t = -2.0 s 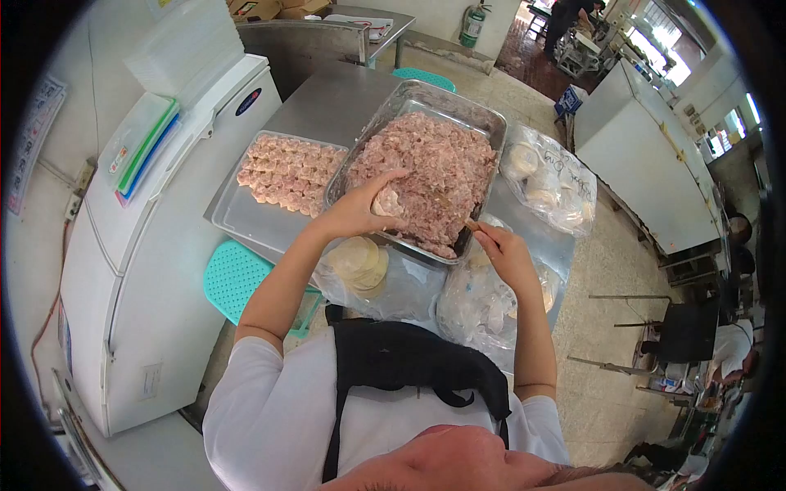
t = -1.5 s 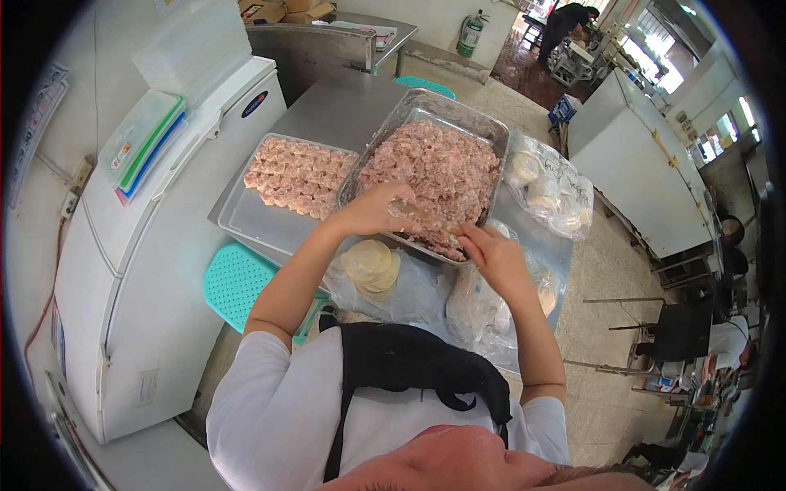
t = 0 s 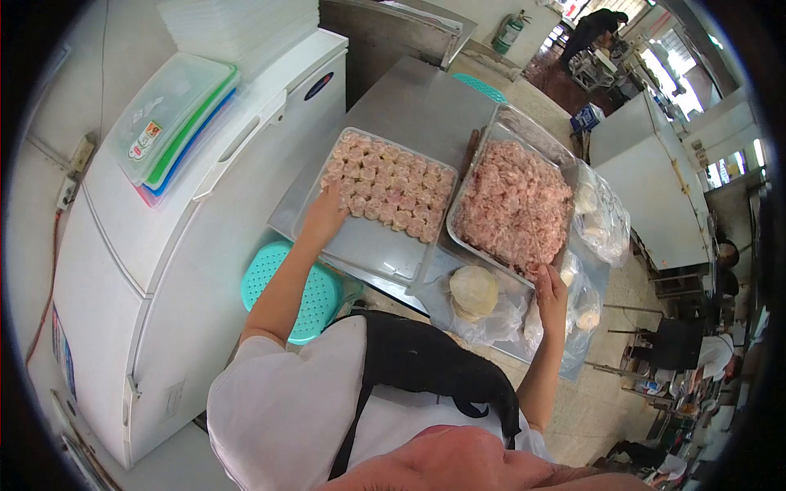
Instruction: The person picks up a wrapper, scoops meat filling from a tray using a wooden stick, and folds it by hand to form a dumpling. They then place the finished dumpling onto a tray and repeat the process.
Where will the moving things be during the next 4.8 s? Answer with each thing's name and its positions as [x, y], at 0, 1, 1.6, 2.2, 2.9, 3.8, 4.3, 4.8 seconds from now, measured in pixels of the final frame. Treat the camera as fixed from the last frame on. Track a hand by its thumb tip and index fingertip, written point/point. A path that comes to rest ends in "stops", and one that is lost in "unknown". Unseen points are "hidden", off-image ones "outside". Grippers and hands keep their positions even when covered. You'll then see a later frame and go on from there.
wooden stick: [538, 255] [571, 261] [560, 272] [544, 271] [527, 268] [487, 248] [523, 239] [535, 240]
meat dumpling in round wrapper: [336, 199] [354, 208] stops
meat dumpling in round wrapper: [473, 288] [486, 291] [487, 263] [446, 234] [445, 217] [441, 233] [507, 222] [478, 197]
left hand: [345, 208]/[338, 178] [486, 292]/[489, 277] [494, 249]/[495, 239] [448, 215]/[447, 210] [448, 203]/[447, 197] [439, 224]/[440, 216] [482, 188]/[513, 194] [450, 171]/[479, 170]
right hand: [541, 264]/[533, 264] [573, 255]/[579, 259] [570, 266]/[568, 264] [554, 273]/[555, 272] [536, 268]/[543, 271] [506, 254]/[509, 262] [536, 251]/[537, 237] [556, 257]/[555, 250]

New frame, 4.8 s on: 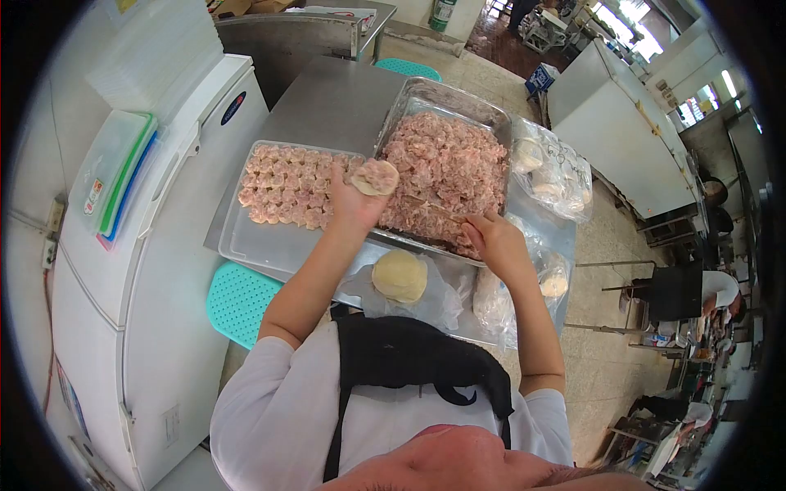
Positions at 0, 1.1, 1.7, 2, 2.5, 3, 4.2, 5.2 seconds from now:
wooden stick: [440, 210] [427, 214] [495, 230] [487, 247] [475, 227] [484, 234] [423, 231] [457, 249]
meat dumpling in round wrapper: [375, 178] [403, 193] [444, 204] [451, 228] [425, 216] [437, 222] [375, 209] [232, 220]
left hand: [337, 159]/[371, 150] [358, 164]/[399, 160] [461, 221]/[454, 172] [470, 247]/[470, 227] [438, 226]/[428, 204] [453, 234]/[447, 210] [386, 230]/[383, 205] [239, 226]/[227, 208]
right hand: [469, 223]/[469, 216] [447, 227]/[447, 215] [517, 238]/[507, 234] [509, 254]/[499, 243] [497, 233]/[494, 226] [503, 250]/[498, 235] [459, 246]/[462, 232] [472, 262]/[469, 255]

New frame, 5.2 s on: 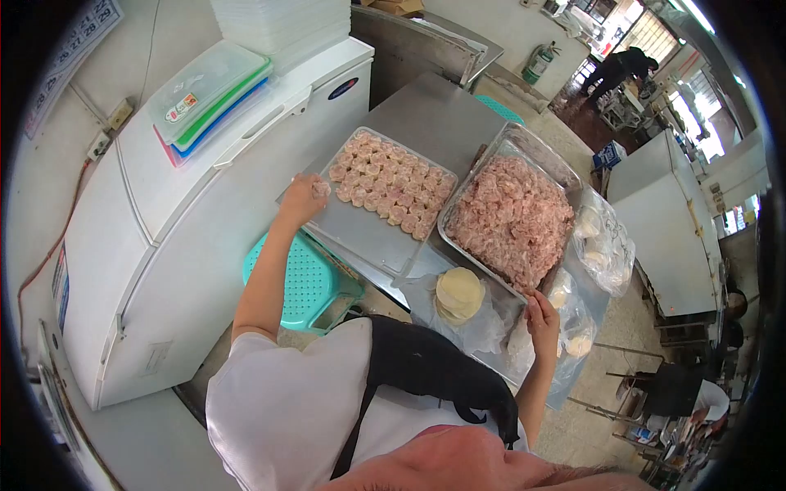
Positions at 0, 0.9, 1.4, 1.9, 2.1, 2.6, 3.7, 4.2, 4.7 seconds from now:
wooden stick: [521, 282] [523, 262] [511, 263] [497, 258] [503, 267] [527, 276] [542, 294] [544, 285] [536, 293]
meat dumpling in round wrapper: hidden hidden hidden hidden hidden [461, 290] [461, 290] [463, 290] [473, 275]
left hand: [327, 195]/[321, 175] [321, 186]/[326, 167] [333, 192]/[335, 170] [350, 195]/[353, 173] [330, 188]/[333, 167] [350, 196]/[354, 177] [435, 252]/[441, 231] [461, 293]/[464, 280] [476, 274]/[470, 269]
right hand: [531, 297]/[528, 291] [522, 287]/[517, 280] [507, 285]/[502, 276] [493, 282]/[490, 273] [500, 289]/[497, 282] [529, 296]/[525, 288] [559, 312]/[557, 307] [553, 296]/[558, 305] [555, 301]/[562, 308]

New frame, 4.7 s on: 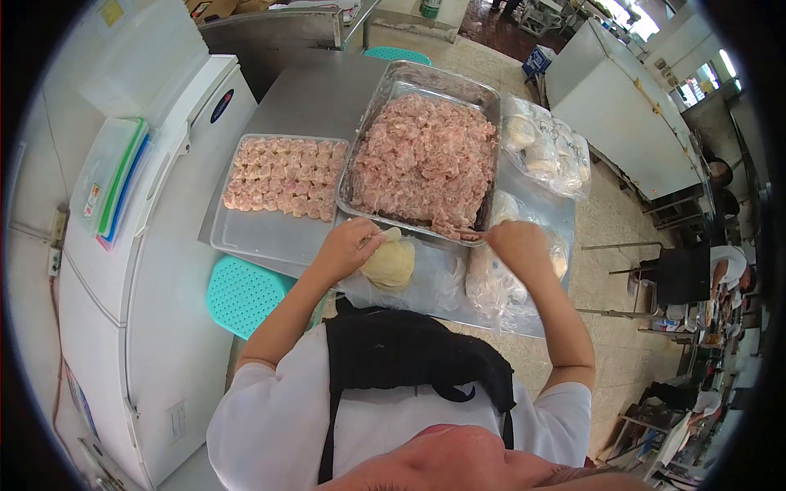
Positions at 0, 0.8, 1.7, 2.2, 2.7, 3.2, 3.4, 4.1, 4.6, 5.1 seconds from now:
wooden stick: [467, 232] [461, 225] [392, 220] [408, 195] [439, 208] [436, 195] [456, 171] [454, 187] [456, 213] [445, 214]
meat dumpling in round wrapper: [384, 239] [340, 207] [319, 195] [357, 194] [398, 182] [398, 169] [406, 159] [400, 178] [407, 188] [405, 195]
left hand: [382, 238]/[377, 234] [329, 190]/[344, 181] [302, 184]/[303, 174] [338, 181]/[351, 170] [362, 151]/[398, 147] [366, 138]/[393, 145] [409, 156]/[414, 145] [409, 187]/[405, 169] [423, 201]/[427, 151] [419, 212]/[413, 189]
right hand: [492, 234]/[504, 238] [475, 220]/[488, 229] [403, 222]/[407, 224] [410, 200]/[415, 214] [459, 227]/[463, 216] [464, 212]/[463, 197] [486, 196]/[482, 204] [476, 208]/[480, 197] [488, 224]/[485, 218] [468, 227]/[469, 218]

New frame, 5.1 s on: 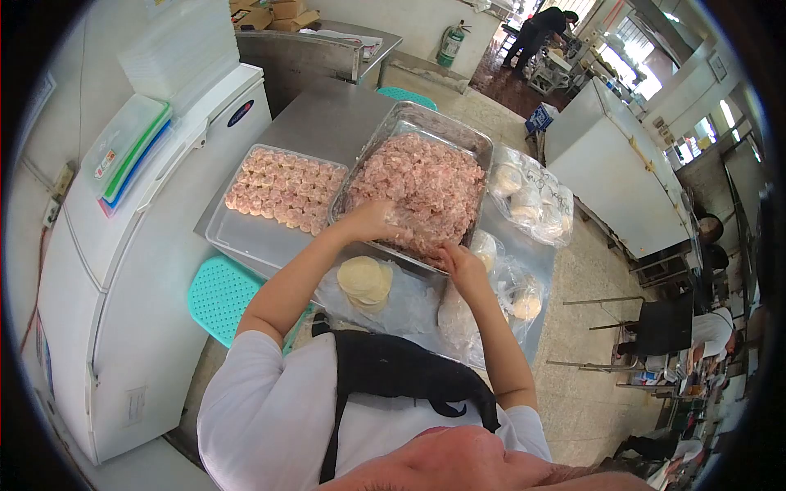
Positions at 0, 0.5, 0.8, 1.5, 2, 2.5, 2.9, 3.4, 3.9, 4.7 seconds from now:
wooden stick: [425, 242] [435, 257] [434, 254] [348, 243] [359, 253] [407, 271] [407, 275] [453, 253] [453, 262] [431, 259]
meat dumpling in round wrapper: [391, 220] [401, 236] [393, 227] [322, 223] [280, 209] [312, 240] stops
left hand: [401, 235]/[398, 215] [409, 258]/[412, 236] [404, 252]/[408, 221] [323, 249]/[329, 224] [280, 227]/[283, 203] [310, 247]/[312, 215] [299, 241]/[304, 209] [306, 239]/[313, 214] [368, 284]/[374, 266] [366, 260]/[364, 260]
right hand: [445, 256]/[446, 247] [451, 277]/[449, 263] [466, 272]/[471, 260] [380, 268]/[386, 253] [373, 278]/[378, 272] [412, 306]/[411, 301] [411, 307]/[411, 302] [476, 269]/[483, 270] [470, 266]/[474, 269] [447, 270]/[448, 271]

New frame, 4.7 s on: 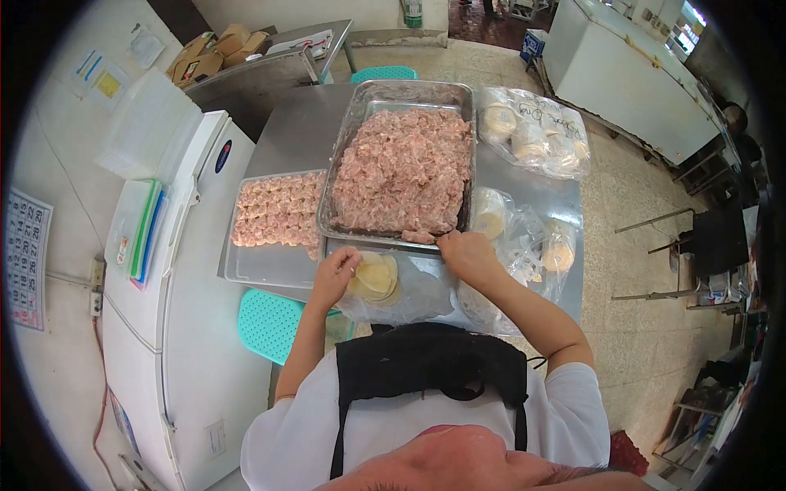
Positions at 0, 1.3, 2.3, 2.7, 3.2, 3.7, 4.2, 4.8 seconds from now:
wooden stick: [426, 238] [391, 198] [394, 217] [393, 216] [379, 208] [427, 194] [393, 204] [392, 227]
meat dumpling in round wrapper: [372, 270] [371, 202] [366, 199] [369, 203] [364, 192] [353, 182] [367, 201] [366, 216]
left hand: [360, 259]/[360, 259] [357, 184]/[369, 175] [333, 175]/[360, 175] [336, 176]/[362, 180] [328, 167]/[359, 171] [336, 179]/[351, 162] [366, 210]/[367, 191] [368, 241]/[374, 194]
right hand: [447, 245]/[450, 245] [419, 214]/[421, 203] [419, 228]/[422, 218] [419, 226]/[421, 217] [410, 220]/[414, 211] [440, 203]/[443, 199] [414, 221]/[418, 208] [424, 233]/[427, 222]

